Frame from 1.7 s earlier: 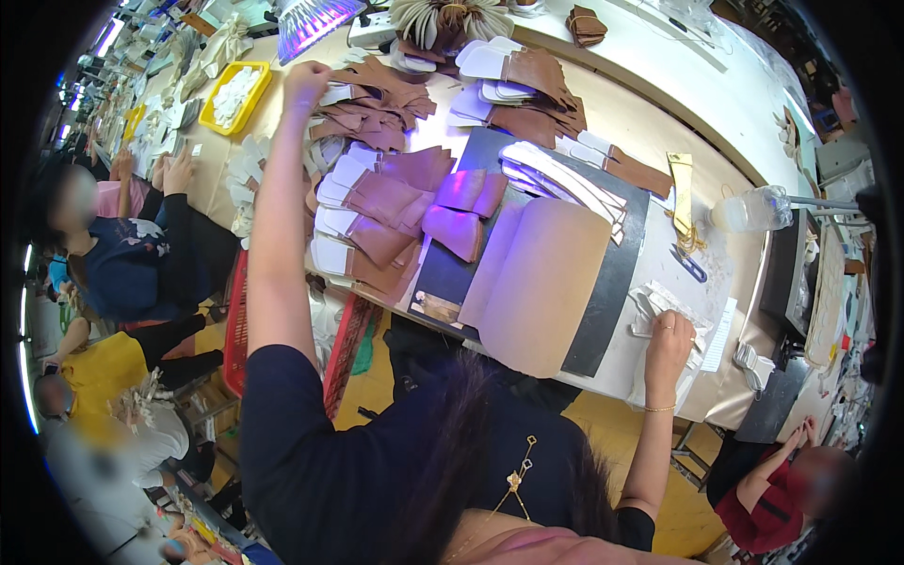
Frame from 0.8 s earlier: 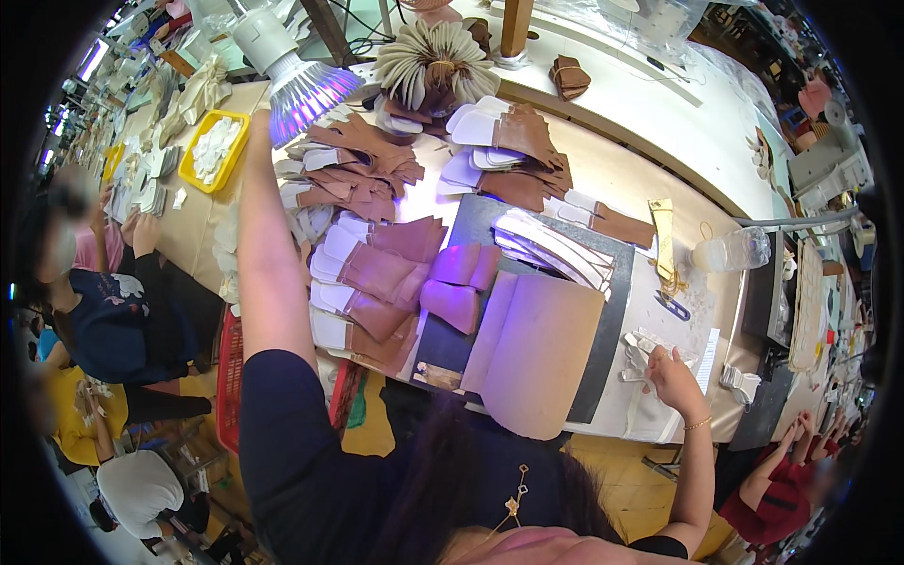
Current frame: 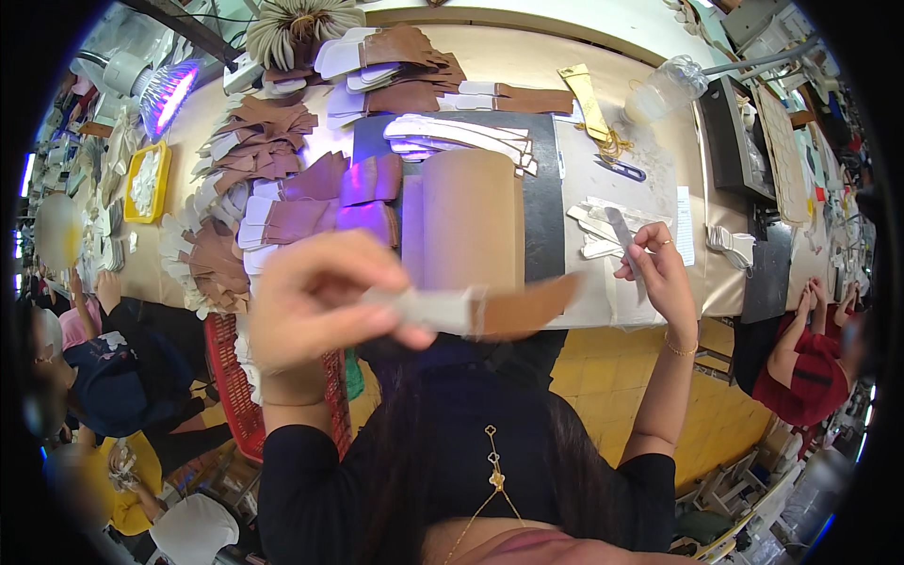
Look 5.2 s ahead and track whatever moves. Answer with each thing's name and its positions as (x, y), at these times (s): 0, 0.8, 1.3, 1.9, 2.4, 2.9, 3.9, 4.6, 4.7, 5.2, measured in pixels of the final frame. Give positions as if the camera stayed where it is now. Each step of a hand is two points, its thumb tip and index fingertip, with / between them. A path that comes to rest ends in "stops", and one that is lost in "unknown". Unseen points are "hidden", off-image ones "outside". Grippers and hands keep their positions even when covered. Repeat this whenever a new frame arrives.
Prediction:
brown leather strip with white tip: (477, 312) (468, 275) (468, 275) (474, 272) (471, 276) (469, 280) (469, 271) (459, 271) (459, 271) (465, 265)
white adhesive backing strip: (626, 247) (483, 271) (480, 269) (483, 269) (481, 270) (477, 272) (470, 268) (460, 267) (460, 267) (466, 263)
left hand: (376, 314)/(383, 282) (414, 242)/(444, 272) (428, 250)/(445, 277) (433, 269)/(439, 277) (429, 269)/(432, 277) (396, 272)/(401, 277) (404, 271)/(408, 276) (408, 271)/(412, 278) (408, 271)/(412, 278) (412, 264)/(414, 269)
right hand: (636, 245)/(637, 246) (492, 262)/(503, 266) (492, 261)/(502, 265) (499, 262)/(506, 263) (498, 268)/(515, 258) (525, 266)/(534, 258) (524, 263)/(524, 249) (470, 329)/(477, 268) (483, 321)/(490, 264) (553, 256)/(540, 230)

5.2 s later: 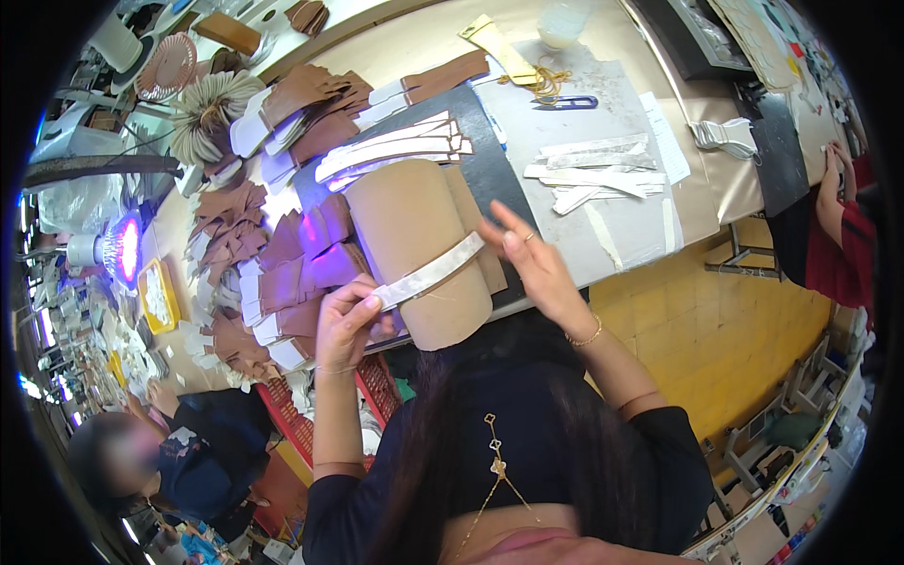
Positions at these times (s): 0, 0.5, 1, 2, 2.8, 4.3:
brown leather strip with white tip: (429, 275) (367, 152) hidden hidden hidden hidden
white adhesive backing strip: (429, 273) (365, 148) hidden hidden hidden hidden
brown leather strip with white tip: hidden hidden hidden hidden (254, 375) (429, 291)
white adhesive backing strip: hidden hidden hidden hidden (540, 148) (434, 284)
left hand: (376, 295)/(383, 298) (327, 160)/(329, 169) (225, 212)/(226, 214) (202, 184)/(199, 185) (223, 390)/(215, 371) (390, 293)/(416, 300)
right hand: (514, 233)/(499, 207) (602, 164)/(596, 151) (610, 153)/(608, 155) (603, 157)/(600, 149) (557, 151)/(544, 139) (437, 274)/(458, 273)

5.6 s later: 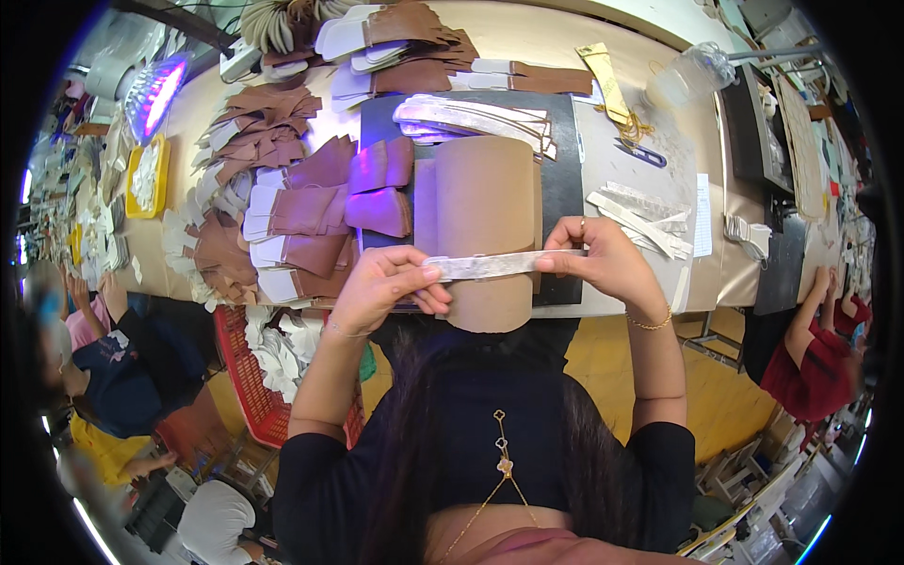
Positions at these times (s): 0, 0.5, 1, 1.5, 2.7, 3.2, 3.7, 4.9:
brown leather strip with white tip: hidden hidden hidden hidden (584, 122) (550, 79) (517, 76) (511, 72)
white adhesive backing strip: hidden hidden hidden hidden (687, 229) (673, 232) (671, 225) (495, 197)
left hand: (433, 267)/(438, 275) (423, 265)/(426, 272) (415, 267)/(418, 274) (430, 273)/(427, 272) (559, 93)/(555, 88) (532, 34)/(530, 33) (491, 60)/(484, 51) (226, 107)/(217, 110)
right hand: (534, 262)/(556, 263) (530, 254)/(538, 255) (540, 258)/(534, 254) (544, 282)/(547, 267) (685, 236)/(693, 238) (672, 238)/(680, 239) (673, 232)/(679, 231) (484, 164)/(486, 157)

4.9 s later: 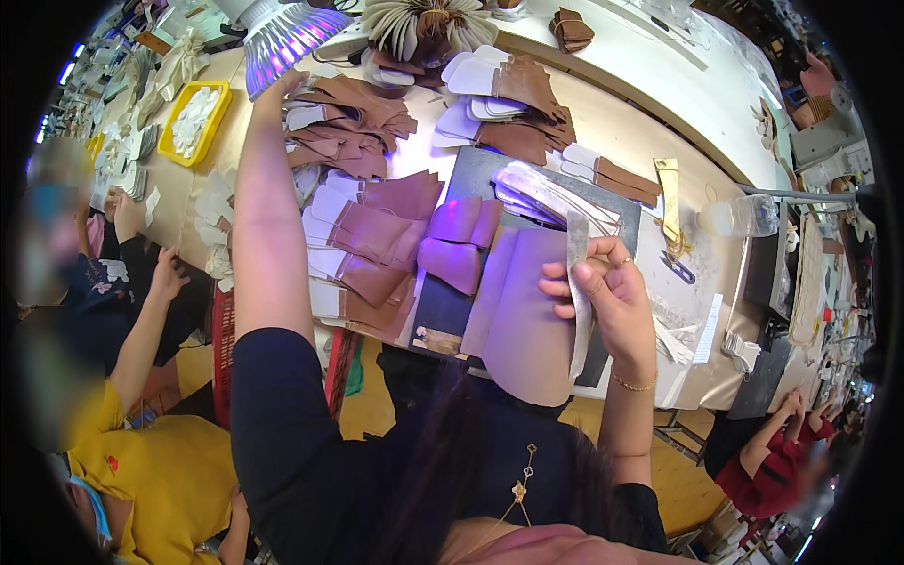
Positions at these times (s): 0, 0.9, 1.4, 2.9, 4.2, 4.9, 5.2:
white adhesive backing strip: (581, 290) (568, 297) (572, 296) (585, 292) (555, 261) stops
brown leather strip with white tip: hidden (548, 147) (617, 177) hidden hidden hidden hidden
left hand: (300, 79)/(289, 78) (506, 122)/(509, 108) (598, 155)/(597, 148) (719, 365)/(735, 330) (678, 363)/(685, 356) (677, 352)/(684, 346) (679, 353)/(687, 347)
right hand: (583, 259)/(581, 251) (566, 269)/(558, 261) (569, 267)/(561, 259) (616, 237)/(607, 204) (558, 231)/(543, 218) stops

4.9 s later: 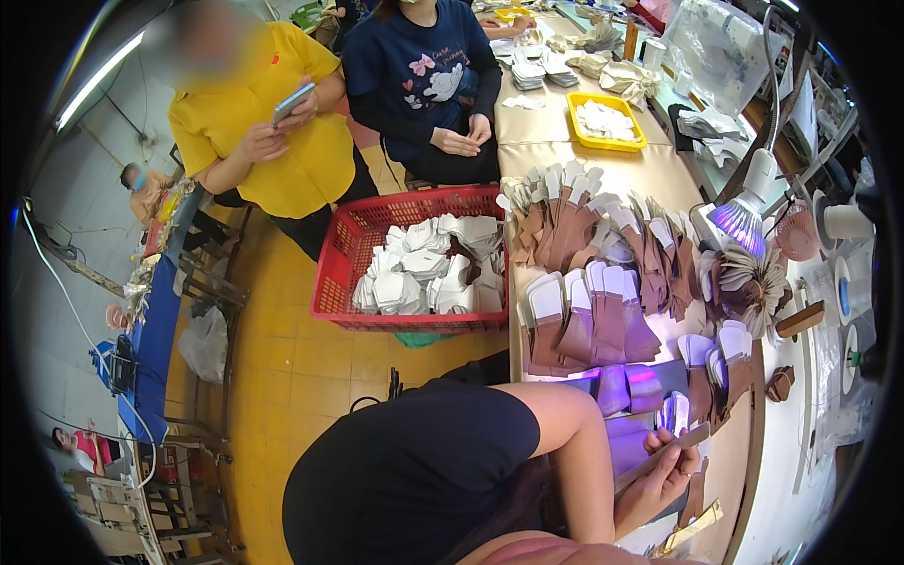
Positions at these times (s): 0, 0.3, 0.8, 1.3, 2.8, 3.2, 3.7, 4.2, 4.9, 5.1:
left hand: outside outside outside outside outside outside outside outside (577, 505)/(591, 519) (649, 300)/(649, 306)

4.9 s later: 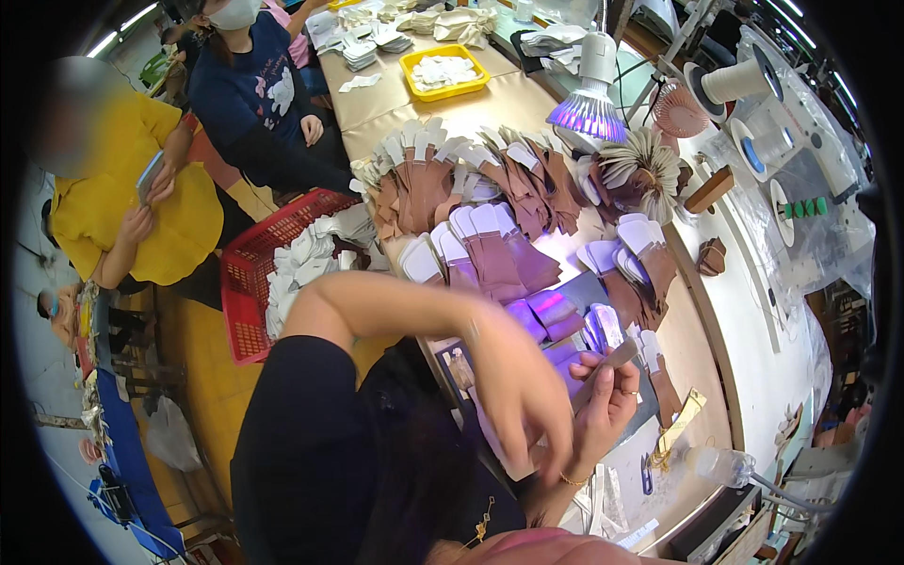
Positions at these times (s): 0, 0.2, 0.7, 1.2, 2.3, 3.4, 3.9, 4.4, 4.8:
white adhesive backing strip: (593, 381) (585, 391) (584, 398) (597, 396) (651, 544) (559, 434) (551, 422) (551, 425) (554, 432)
left hand: (515, 462)/(542, 468) (521, 227)/(527, 232) (519, 131)/(506, 122) (550, 103)/(542, 103) (545, 390)/(552, 384) (553, 368)/(534, 399) (554, 377)/(534, 404) (544, 402)/(534, 409) (539, 392)/(529, 401)
right hand: (609, 367)/(606, 353) (609, 368)/(606, 354) (608, 376)/(607, 365) (623, 374)/(622, 357) (675, 550)/(694, 535) (569, 438)/(566, 448) (563, 423)/(558, 440) (559, 430)/(559, 443) (561, 439)/(560, 448)

